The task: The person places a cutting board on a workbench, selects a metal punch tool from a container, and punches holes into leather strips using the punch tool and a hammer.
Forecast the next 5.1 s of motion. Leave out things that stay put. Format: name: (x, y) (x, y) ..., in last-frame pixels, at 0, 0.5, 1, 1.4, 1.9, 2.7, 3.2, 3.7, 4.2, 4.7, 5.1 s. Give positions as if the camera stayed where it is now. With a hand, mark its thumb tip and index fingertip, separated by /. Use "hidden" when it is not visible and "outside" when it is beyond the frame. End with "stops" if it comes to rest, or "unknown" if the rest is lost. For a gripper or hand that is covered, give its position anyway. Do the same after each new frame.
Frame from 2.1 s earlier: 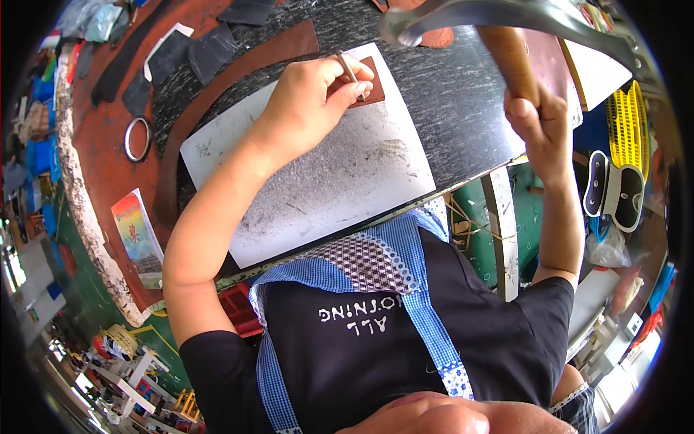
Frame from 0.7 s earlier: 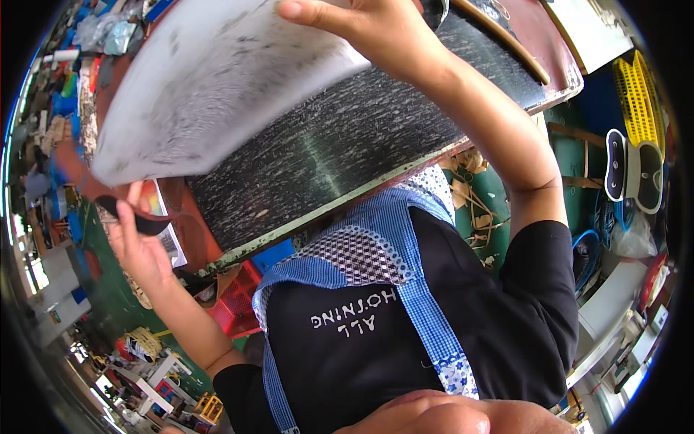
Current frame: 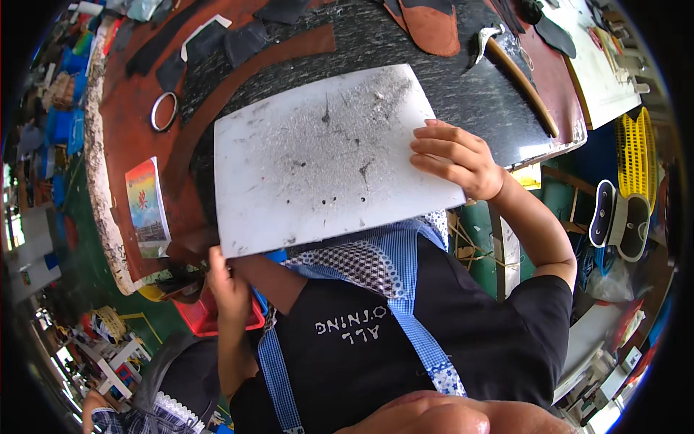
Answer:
white cutting board: (325, 157) (344, 148) (337, 129) (346, 150) (321, 131) stops
brown leather strip with black patch: (241, 266) (212, 211) (315, 149) (351, 141) (318, 119) stops
hammer with wooden handle: (515, 74) (515, 74) (515, 74) (515, 74) (509, 70) (506, 65) (503, 60) (522, 92) (506, 98) (593, 91) (527, 77)
thin metal punch: hidden hidden hidden hidden (299, 112) (288, 84) (289, 69) (392, 72) (400, 74) (425, 83) (401, 76)
left hand: (240, 257)/(235, 245) (222, 216)/(216, 218) (329, 166)/(329, 160) (351, 158)/(359, 123) (294, 49)/(313, 37) (264, 61)/(284, 65) (284, 62)/(295, 56) (406, 78)/(400, 78) (411, 74)/(404, 78) (421, 94)/(414, 86) (405, 83)/(407, 83)
right hand: (438, 172)/(418, 157) (394, 93)/(394, 76) (447, 77)/(451, 68) (440, 197)/(438, 171) (502, 79)/(510, 62) (509, 76)/(517, 61) (507, 69)/(513, 61) (519, 124)/(514, 104) (511, 128)/(511, 129) (562, 123)/(537, 126) (533, 115)/(524, 125)

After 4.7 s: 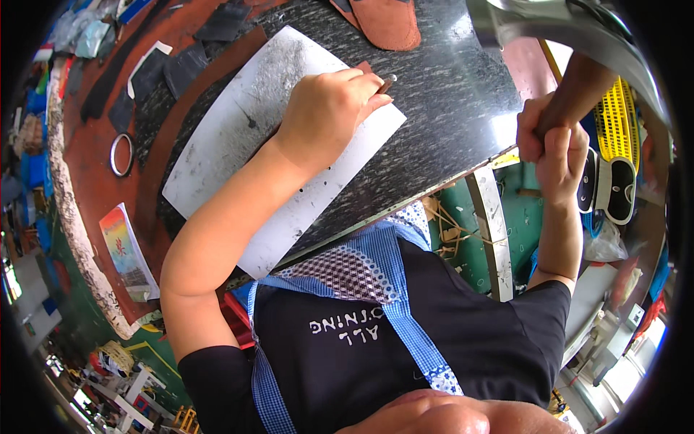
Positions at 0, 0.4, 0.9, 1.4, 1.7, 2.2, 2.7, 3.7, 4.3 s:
hammer with wooden handle: (583, 85) (503, 68) (483, 81) (582, 98) (493, 79) (584, 97) (510, 58) (508, 57) (483, 63)
thin metal punch: (386, 85) (359, 80) (346, 82) (382, 89) (350, 80) (371, 99) (350, 90) (338, 99) (324, 97)
left hand: (383, 98)/(374, 90) (364, 88)/(367, 86) (357, 96)/(360, 86) (376, 101)/(371, 94) (356, 95)/(360, 96) (369, 110)/(369, 100) (357, 105)/(357, 100) (347, 110)/(347, 105) (337, 116)/(340, 108)
right hand: (547, 122)/(517, 123) (512, 111)/(501, 119) (495, 118)/(494, 131) (545, 139)/(517, 136) (505, 124)/(498, 130) (559, 132)/(527, 136) (518, 104)/(501, 130) (517, 109)/(500, 122) (499, 112)/(488, 120)

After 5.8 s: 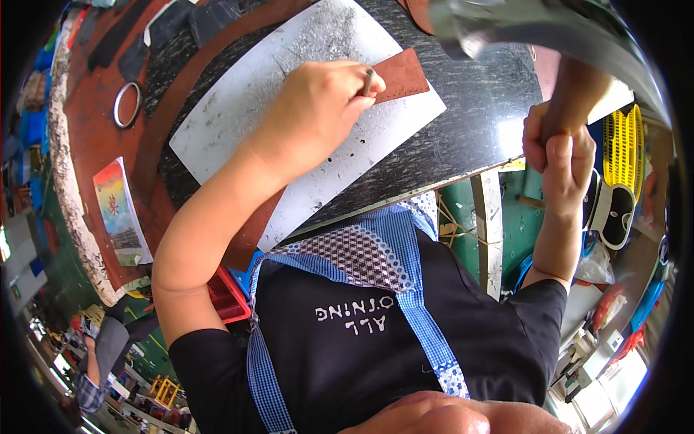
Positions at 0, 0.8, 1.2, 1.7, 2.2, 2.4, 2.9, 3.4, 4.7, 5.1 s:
hammer with wooden handle: (575, 91) (449, 101) (443, 102) (453, 88) (578, 94) (463, 77) (500, 91) (533, 96) (413, 78) (517, 48)
thin metal punch: (368, 82) (323, 81) (321, 87) (333, 88) (346, 89) (320, 87) (349, 100) hidden (299, 105) (332, 101)
left hand: (370, 93)/(374, 83) (341, 89)/(347, 85) (337, 92)/(340, 91) (347, 105)/(346, 100) (351, 101)/(349, 92) (335, 102)/(334, 93) (336, 111)/(339, 104) (334, 117)/(338, 107) (314, 107)/(315, 102) (333, 115)/(326, 105)
right hand: (552, 138)/(526, 136) (474, 132)/(491, 137) (471, 128)/(486, 134) (471, 125)/(482, 123) (539, 142)/(516, 130) (474, 120)/(484, 121) (488, 127)/(491, 129) (502, 141)/(495, 126) (442, 102)/(455, 104) (515, 93)/(482, 87)

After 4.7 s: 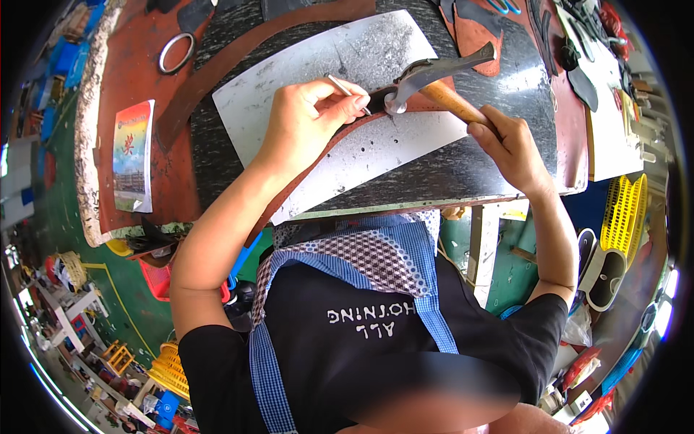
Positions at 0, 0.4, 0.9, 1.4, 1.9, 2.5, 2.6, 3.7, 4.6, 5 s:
hammer with wooden handle: (451, 101) (546, 86) (499, 87) (502, 87) (506, 84) (483, 110) (499, 96) (471, 108) (482, 112) (571, 133)
thin metal punch: (349, 94) (380, 99) (358, 89) (351, 91) (347, 95) (338, 96) (333, 98) (327, 108) (315, 112) (351, 122)
left hand: (362, 99)/(362, 96) (377, 111)/(374, 101) (367, 105)/(368, 100) (361, 103)/(366, 100) (351, 106)/(361, 101) (352, 110)/(355, 106) (346, 107)/(351, 104) (339, 118)/(345, 111) (331, 125)/(339, 114) (345, 131)/(351, 123)
right hand: (473, 127)/(482, 132) (539, 120)/(512, 115) (504, 121)/(502, 129) (507, 121)/(499, 126) (503, 122)/(497, 126) (483, 137)/(491, 142) (496, 132)/(494, 137) (472, 140)/(485, 142) (477, 143)/(486, 144) (527, 163)/(513, 160)

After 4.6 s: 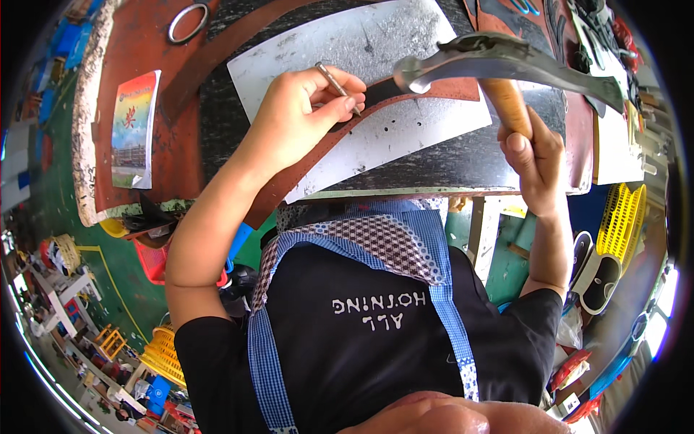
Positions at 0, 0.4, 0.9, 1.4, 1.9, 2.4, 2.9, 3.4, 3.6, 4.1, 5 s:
hammer with wooden handle: (506, 103) (594, 132) (566, 121) (534, 99) (498, 108) (483, 112) (482, 126) (462, 132) (484, 113) (472, 117) (597, 185)
thin metal punch: (338, 88) (375, 101) (359, 101) (337, 96) (329, 103) (324, 108) (317, 116) (323, 120) (317, 118) (309, 121) (330, 145)
left hand: (355, 102)/(362, 92) (369, 109)/(376, 101) (361, 114)/(366, 108) (347, 111)/(355, 101) (340, 116)/(348, 102) (336, 121)/(342, 107) (333, 125)/(340, 112) (336, 136)/(341, 122) (331, 134)/(336, 122) (325, 138)/(330, 126) (336, 159)/(338, 148)
right hand: (501, 132)/(507, 135) (554, 155)/(537, 152) (544, 147)/(524, 137) (524, 132)/(512, 130) (492, 136)/(500, 140) (483, 143)/(490, 140) (477, 151)/(485, 142) (469, 158)/(477, 145) (480, 143)/(488, 141) (471, 145)/(483, 143) (566, 210)/(543, 206)

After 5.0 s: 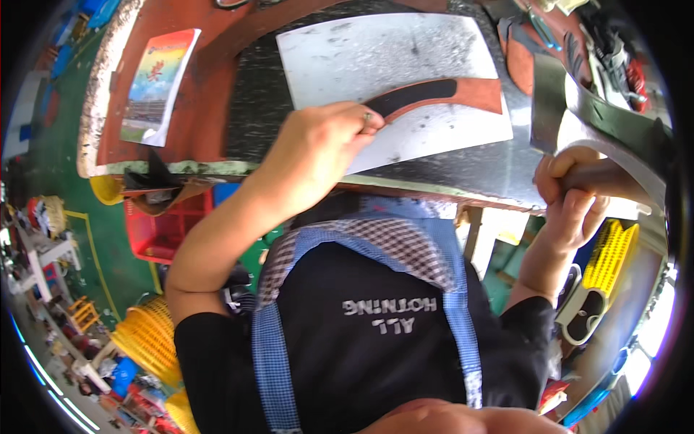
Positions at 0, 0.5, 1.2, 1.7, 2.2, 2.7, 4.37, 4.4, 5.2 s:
hammer with wooden handle: (607, 177) (445, 119) (516, 75) (494, 86) (608, 155) (617, 142) (478, 136) (494, 129) (571, 132)
thin metal punch: (367, 119) (322, 104) (352, 108) (330, 105) (337, 108) (345, 111) (325, 124) (324, 124) (324, 131)
left hand: (370, 134)/(374, 124) (338, 106)/(347, 101) (359, 123)/(353, 115) (343, 116)/(348, 112) (362, 136)/(358, 126) (350, 128)/(352, 120) (338, 143)/(340, 133) (334, 143)/(336, 132) (329, 149)/(336, 140)
right hand: (584, 193)/(560, 197) (462, 144)/(477, 144) (503, 118)/(504, 127) (487, 125)/(493, 120) (551, 181)/(534, 171) (563, 177)/(547, 165) (479, 170)/(496, 162) (474, 162)/(493, 156) (522, 174)/(518, 163)

